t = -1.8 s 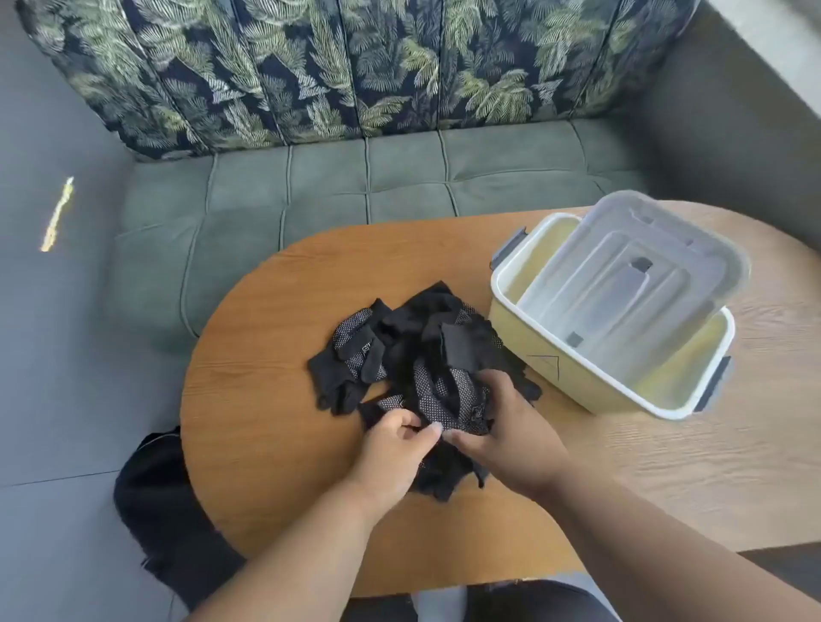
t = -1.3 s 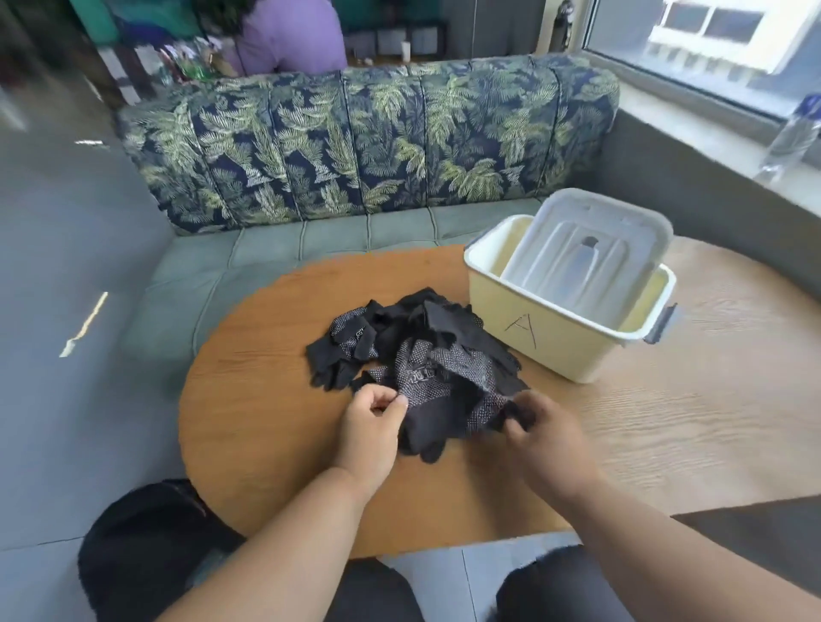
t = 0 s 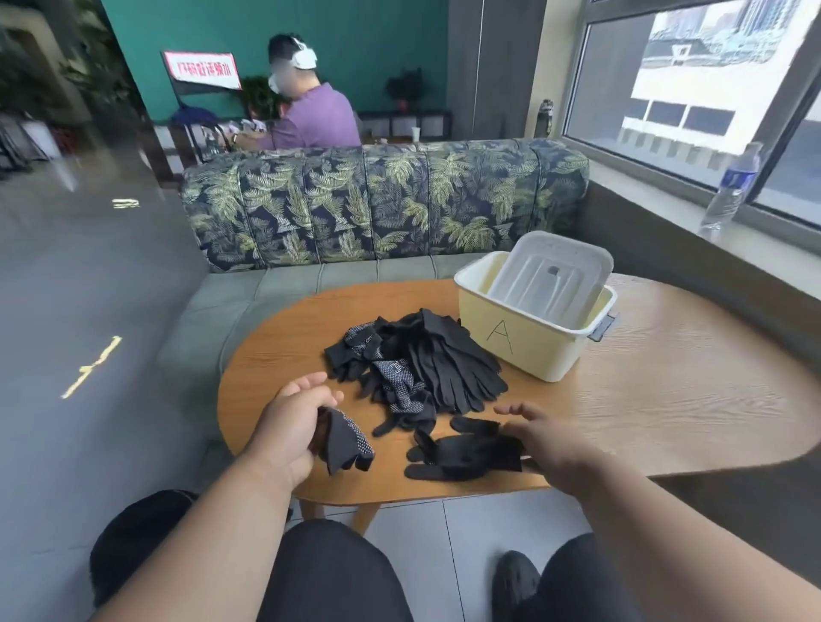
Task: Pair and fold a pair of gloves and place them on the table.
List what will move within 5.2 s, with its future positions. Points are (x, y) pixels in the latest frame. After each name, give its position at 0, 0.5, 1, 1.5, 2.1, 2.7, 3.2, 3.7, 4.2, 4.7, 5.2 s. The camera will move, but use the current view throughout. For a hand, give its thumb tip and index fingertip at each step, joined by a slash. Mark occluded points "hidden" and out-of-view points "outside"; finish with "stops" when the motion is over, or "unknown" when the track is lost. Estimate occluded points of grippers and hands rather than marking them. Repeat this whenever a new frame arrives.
black work glove: (467, 453) (506, 432) stops
black dotted work glove: (344, 442) (417, 435) (460, 419) (448, 443) (469, 450) (464, 448) (435, 408) (490, 444) (469, 446) (469, 446) (477, 446)
black dotted work glove: hidden hidden hidden hidden hidden hidden hidden hidden (435, 341) (456, 341) (376, 431)
left hand: (328, 404)/(330, 379) (355, 414)/(372, 384) (347, 404)/(359, 388) (348, 423)/(364, 415) (405, 465)/(411, 457) (392, 462)/(399, 457) (339, 431)/(348, 431) (374, 445)/(380, 440) (356, 443)/(365, 441) (345, 415)/(363, 427) (325, 452)/(323, 426)
right hand: (501, 431)/(494, 418) (420, 481)/(421, 414) (464, 399)/(458, 414) (491, 428)/(488, 437) (527, 439)/(531, 455) (505, 430)/(513, 435) (487, 378)/(492, 355) (544, 434)/(549, 409) (431, 343)/(444, 323) (415, 340)/(416, 337) (432, 433)/(429, 426)

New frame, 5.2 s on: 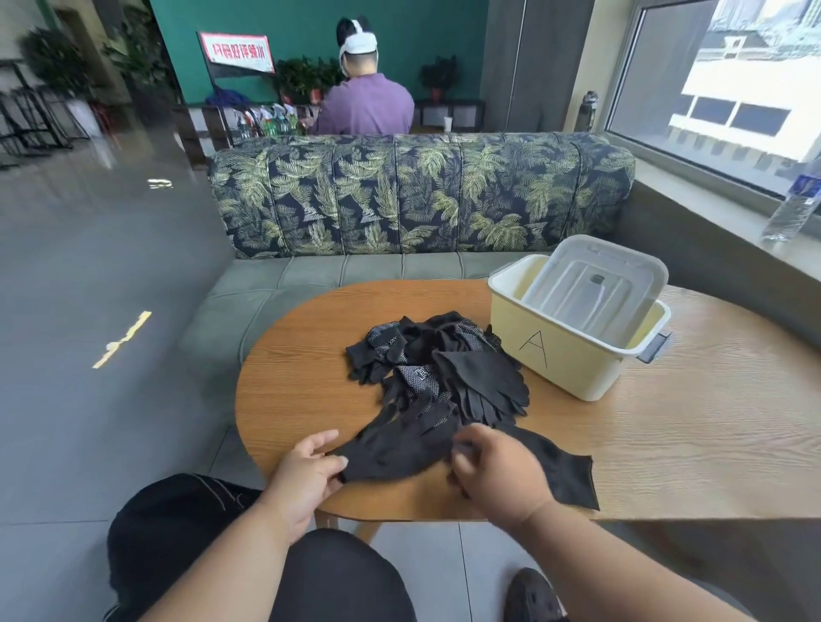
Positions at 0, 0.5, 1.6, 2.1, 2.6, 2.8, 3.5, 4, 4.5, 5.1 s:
black dotted work glove: (507, 469) (514, 468) (381, 457) (446, 492) (415, 483) (413, 482) (412, 486) (423, 488) (417, 490) (417, 485)
black dotted work glove: (398, 444) (337, 438) (225, 411) (368, 472) (402, 475) (405, 475) (406, 478) (418, 482) stops
left hand: (343, 462)/(342, 433) (295, 403)/(292, 386) (223, 365)/(219, 350) (441, 470)/(437, 442) (416, 506)/(412, 476) (436, 508)/(427, 476) (454, 486)/(450, 492) (445, 513)/(439, 477) (399, 548)/(397, 492) (367, 524)/(377, 507)
right hand: (458, 452)/(455, 443) (548, 450)/(578, 446) (409, 405)/(406, 387) (460, 464)/(456, 449) (462, 461)/(460, 453) (505, 440)/(501, 436) (587, 449)/(575, 439) (459, 484)/(482, 488) (477, 472)/(491, 479) (481, 475)/(486, 464)

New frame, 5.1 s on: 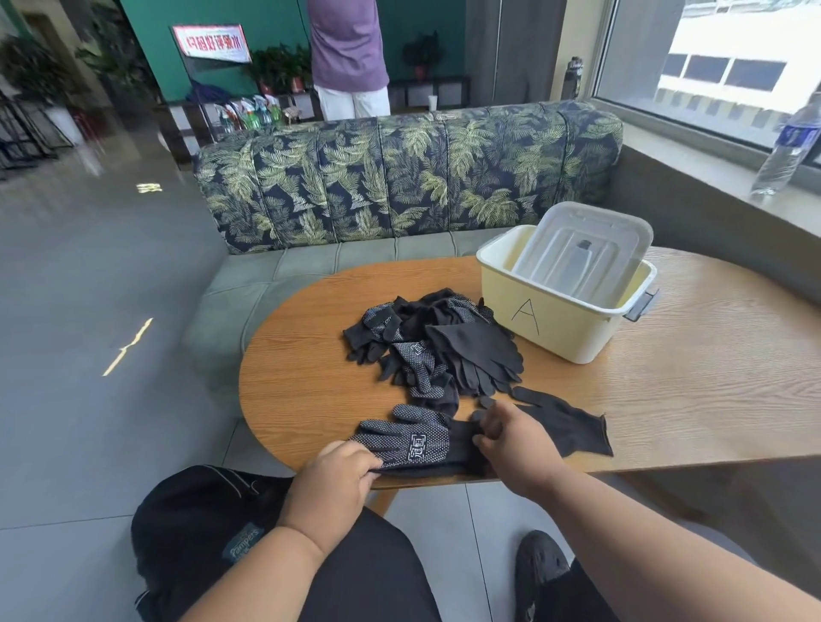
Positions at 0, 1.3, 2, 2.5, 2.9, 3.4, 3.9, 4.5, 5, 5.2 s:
black dotted work glove: (417, 451) (422, 452) (418, 454) (428, 457) (427, 457) (417, 454) (418, 455) (429, 461) (402, 459) (394, 459)
black dotted work glove: (416, 445) (419, 448) (416, 449) (426, 453) (423, 454) (415, 449) (415, 450) (424, 461) (402, 455) (391, 455)
left hand: (373, 492)/(381, 476) (414, 410)/(406, 402) (412, 412)/(411, 396) (421, 408)/(413, 404) (427, 419)/(423, 416) (404, 405)/(411, 397) (407, 392)/(412, 389) (431, 444)/(439, 433) (383, 453)/(361, 452) (372, 508)/(369, 477)
right hand: (479, 439)/(483, 429) (449, 441)/(442, 421) (448, 443)/(437, 413) (448, 445)/(437, 414) (450, 445)/(437, 414) (448, 443)/(436, 413) (455, 446)/(435, 411) (449, 429)/(441, 415) (439, 452)/(429, 427) (432, 457)/(429, 459)

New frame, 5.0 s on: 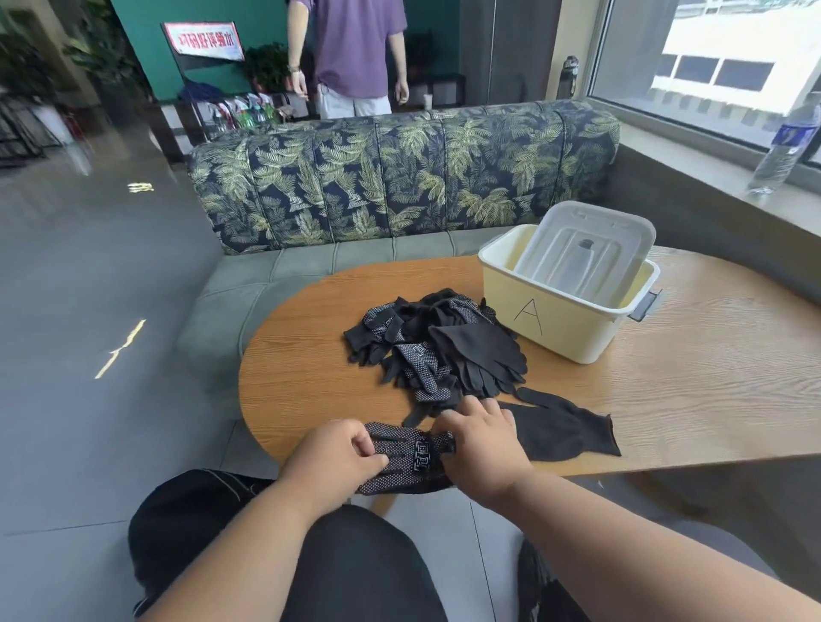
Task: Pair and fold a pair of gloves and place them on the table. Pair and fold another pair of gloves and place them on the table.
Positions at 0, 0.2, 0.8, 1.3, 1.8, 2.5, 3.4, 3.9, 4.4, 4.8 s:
black dotted work glove: (408, 463) (399, 463) (405, 455) (422, 459) (431, 459) (428, 451) (413, 455) (393, 446) (328, 430) (323, 429)
black dotted work glove: (408, 459) (397, 459) (402, 452) (421, 456) (428, 457) (421, 446) (413, 455) (393, 443) (328, 430) (323, 429)
left hand: (389, 457)/(366, 457) (378, 513)/(374, 481) (384, 444)/(387, 443) (412, 443)/(401, 437) (409, 453)/(416, 450) (450, 474)/(438, 464) (422, 480)/(410, 436) (382, 424)/(389, 421) (308, 393)/(312, 403) (301, 395)/(279, 396)
right hand: (445, 455)/(435, 430) (438, 460)/(435, 462) (421, 472)/(433, 457) (431, 469)/(433, 445) (450, 450)/(458, 416) (454, 441)/(454, 427) (437, 466)/(423, 426) (413, 423)/(422, 436) (446, 427)/(443, 432) (486, 417)/(486, 419)

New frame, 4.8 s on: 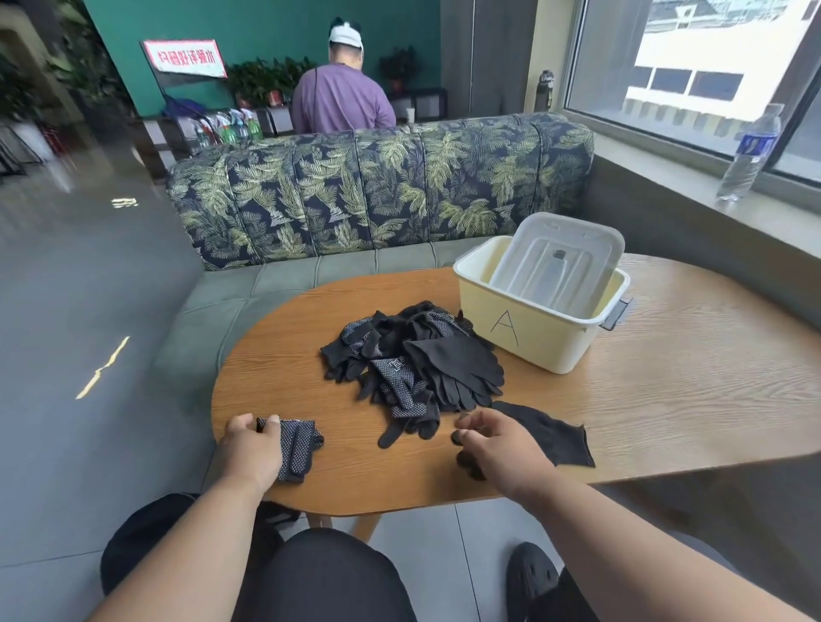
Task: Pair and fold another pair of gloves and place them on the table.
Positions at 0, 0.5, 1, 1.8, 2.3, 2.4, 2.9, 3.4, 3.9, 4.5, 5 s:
black dotted work glove: hidden (378, 368) (382, 372) (328, 373) (397, 461) (395, 460) (438, 450) (496, 446) (494, 445) (494, 445) (503, 439)
black dotted work glove: (454, 359) (454, 359) (454, 359) (454, 359) (454, 359) (454, 359) (454, 359) (454, 359) (455, 359) (462, 358) (409, 360)
left hand: (273, 415)/(251, 417) (385, 387)/(375, 350) (373, 379)/(369, 365) (309, 364)/(309, 359) (442, 487)/(451, 440) (439, 484)/(450, 445) (403, 435)/(411, 416) (440, 352)/(420, 325) (406, 344)/(407, 339) (445, 341)/(425, 329) (378, 334)/(364, 329)
right hand: (460, 433)/(460, 435) (516, 424)/(510, 409) (530, 428)/(528, 414) (499, 429)/(496, 412) (483, 444)/(485, 436) (466, 452)/(474, 447) (480, 429)/(494, 434) (558, 430)/(558, 393) (560, 435)/(543, 420) (557, 434)/(535, 427) (565, 426)/(546, 420)

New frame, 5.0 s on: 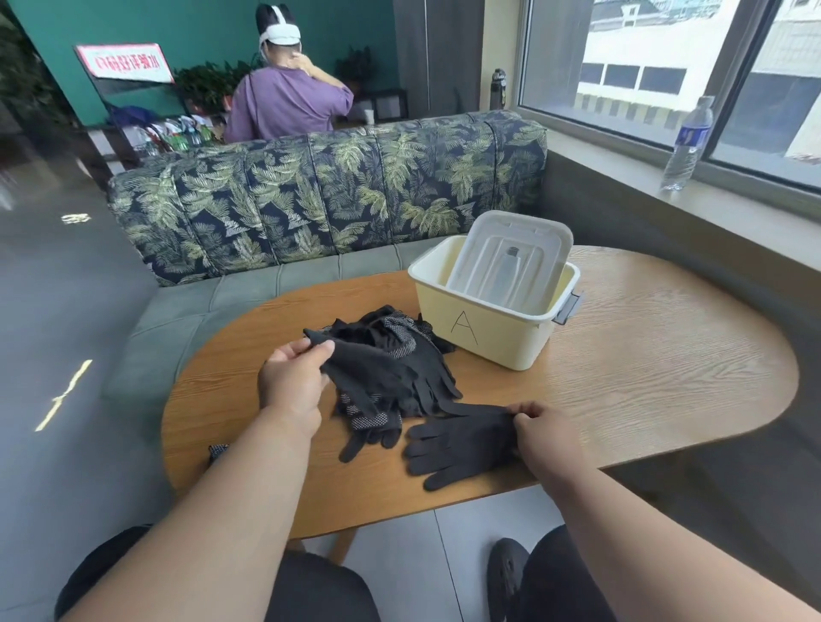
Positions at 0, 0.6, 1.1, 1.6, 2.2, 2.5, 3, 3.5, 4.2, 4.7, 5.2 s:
black dotted work glove: (464, 442) (443, 446) (326, 457) (379, 489) (378, 497) (378, 499) (379, 494) (380, 492) (380, 482) (378, 494) (382, 490)
black dotted work glove: (366, 369) (322, 491) (206, 403) (335, 437) (364, 480) (364, 478) (370, 484) (376, 483) (377, 473) (375, 485) (378, 482)
left hand: (330, 346)/(314, 341) (304, 463)/(309, 444) (191, 398)/(169, 375) (332, 443)/(331, 419) (368, 510)/(361, 472) (345, 506)/(345, 506) (359, 510)/(350, 461) (363, 529)/(350, 465) (324, 519)/(332, 508) (320, 483)/(322, 451) (351, 469)/(333, 438)
right hand: (524, 424)/(505, 419) (480, 403)/(456, 396) (375, 415)/(349, 409) (416, 461)/(413, 475) (416, 463)/(425, 472) (419, 465)/(428, 474) (419, 445)/(424, 472) (432, 448)/(435, 448) (430, 448)/(431, 440) (426, 454)/(428, 441) (429, 451)/(424, 437)

